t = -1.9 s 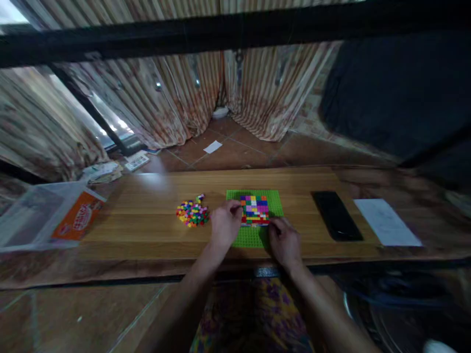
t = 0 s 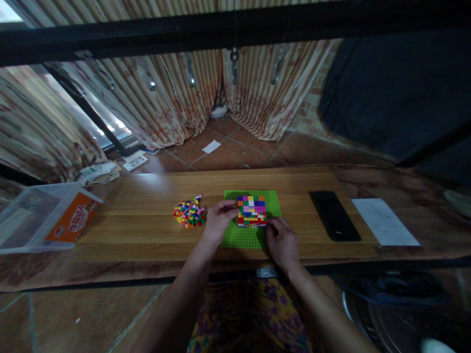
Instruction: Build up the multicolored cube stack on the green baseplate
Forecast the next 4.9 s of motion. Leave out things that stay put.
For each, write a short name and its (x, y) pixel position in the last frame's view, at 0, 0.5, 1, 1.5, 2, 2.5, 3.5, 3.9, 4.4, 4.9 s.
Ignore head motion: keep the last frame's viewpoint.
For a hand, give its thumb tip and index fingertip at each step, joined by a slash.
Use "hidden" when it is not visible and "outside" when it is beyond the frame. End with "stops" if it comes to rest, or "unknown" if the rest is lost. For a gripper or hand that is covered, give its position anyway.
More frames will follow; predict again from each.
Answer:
left hand: (240, 211)/(237, 205) (241, 207)/(238, 202) (240, 207)/(238, 203) (240, 207)/(239, 204) (206, 223)/(205, 219) (191, 228)/(192, 223) (227, 215)/(230, 214) (235, 211)/(238, 210) (236, 211)/(241, 208) (237, 207)/(239, 205)

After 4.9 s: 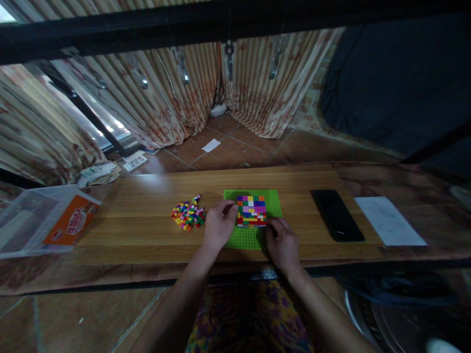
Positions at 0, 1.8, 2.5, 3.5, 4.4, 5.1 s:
small lime green brick: hidden hidden hidden hidden (192, 224) (199, 235)
small white brick: hidden (197, 200) (197, 200) hidden (195, 220) hidden
left hand: (236, 208)/(238, 206) (177, 232)/(174, 219) (177, 234)/(180, 218) (181, 236)/(184, 219) (191, 224)/(196, 222) (202, 235)/(205, 240)

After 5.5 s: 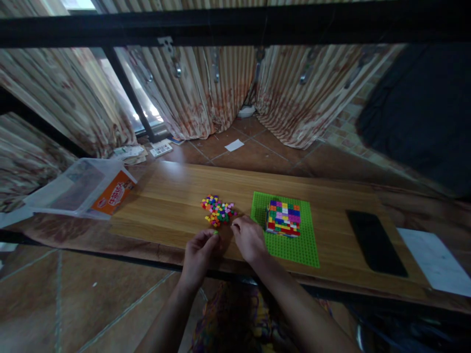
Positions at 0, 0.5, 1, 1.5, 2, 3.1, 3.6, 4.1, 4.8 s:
small lime green brick: (215, 232) (239, 238) (284, 242) (308, 228) (300, 224) (301, 222) hidden hidden hidden
left hand: (220, 236)/(218, 239) (243, 241)/(245, 242) (278, 249)/(276, 248) (266, 239)/(265, 232) (296, 248)/(295, 229) (302, 249)/(299, 224) (303, 250)/(299, 225) (301, 253)/(297, 231) (227, 227)/(228, 220)
right hand: (234, 225)/(231, 228) (246, 243)/(235, 234) (287, 247)/(281, 241) (311, 231)/(306, 228) (306, 228)/(297, 220) (305, 221)/(301, 221) (300, 220)/(300, 221) (299, 220)/(300, 220) (310, 228)/(308, 228)

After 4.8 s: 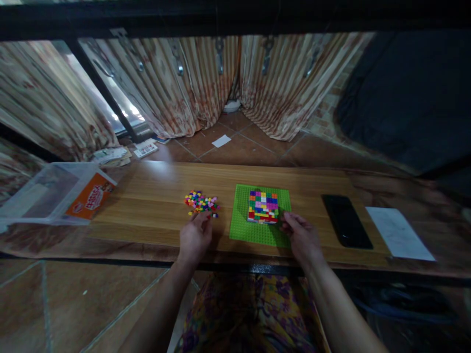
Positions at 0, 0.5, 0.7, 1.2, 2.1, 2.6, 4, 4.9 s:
small dark purple brick: hidden (214, 216) (231, 216) (263, 223) (268, 212) (271, 206) hidden hidden
small pink brick: hidden hidden hidden hidden hidden hidden (252, 221) (268, 213)
left hand: (209, 221)/(211, 214) (214, 218)/(216, 217) (230, 219)/(230, 219) (264, 225)/(264, 226) (264, 237)/(264, 236) (251, 229)/(247, 226) (255, 223)/(257, 219) (271, 213)/(274, 199)
right hand: (285, 214)/(285, 215) (285, 215)/(284, 215) (285, 215)/(285, 215) (288, 221)/(283, 217) (268, 243)/(258, 235) (276, 211)/(273, 208) (286, 217)/(281, 209) (287, 216)/(282, 214)

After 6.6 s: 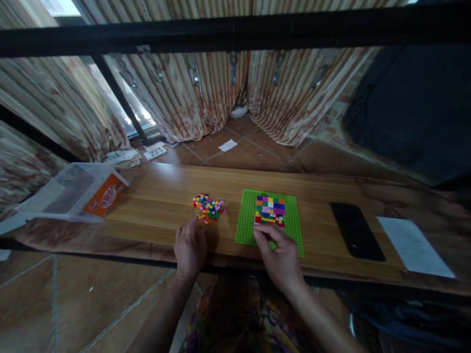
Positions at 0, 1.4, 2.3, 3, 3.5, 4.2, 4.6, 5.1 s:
small pink brick: (255, 227) (275, 210) (284, 212) hidden hidden hidden hidden hidden
left hand: (202, 231)/(199, 218) (220, 228)/(220, 217) (279, 233)/(279, 216) (280, 235)/(279, 216) (225, 222)/(226, 217) (196, 208)/(200, 207) (199, 206)/(202, 207) (199, 204)/(201, 207)
right hand: (259, 232)/(253, 230) (278, 216)/(275, 210) (287, 212)/(288, 204) (281, 210)/(283, 205) (288, 214)/(288, 210) (288, 221)/(287, 219) stops

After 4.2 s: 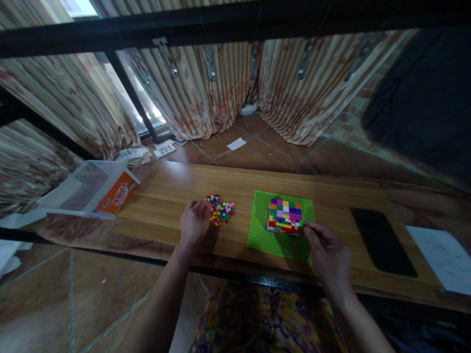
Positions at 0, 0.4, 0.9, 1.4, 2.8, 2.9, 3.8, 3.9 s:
left hand: (207, 209)/(210, 207) (210, 207)/(213, 207) (210, 205)/(211, 207) (281, 227)/(279, 222) (293, 222)/(293, 222) (293, 221)/(292, 220) (293, 232)/(294, 227) (292, 233)/(295, 225)
right hand: (307, 228)/(304, 224) (305, 230)/(302, 227) (308, 230)/(304, 228) (313, 231)/(308, 228) (324, 244)/(319, 244) (323, 243)/(318, 243) (321, 240)/(317, 235) (321, 241)/(316, 236)

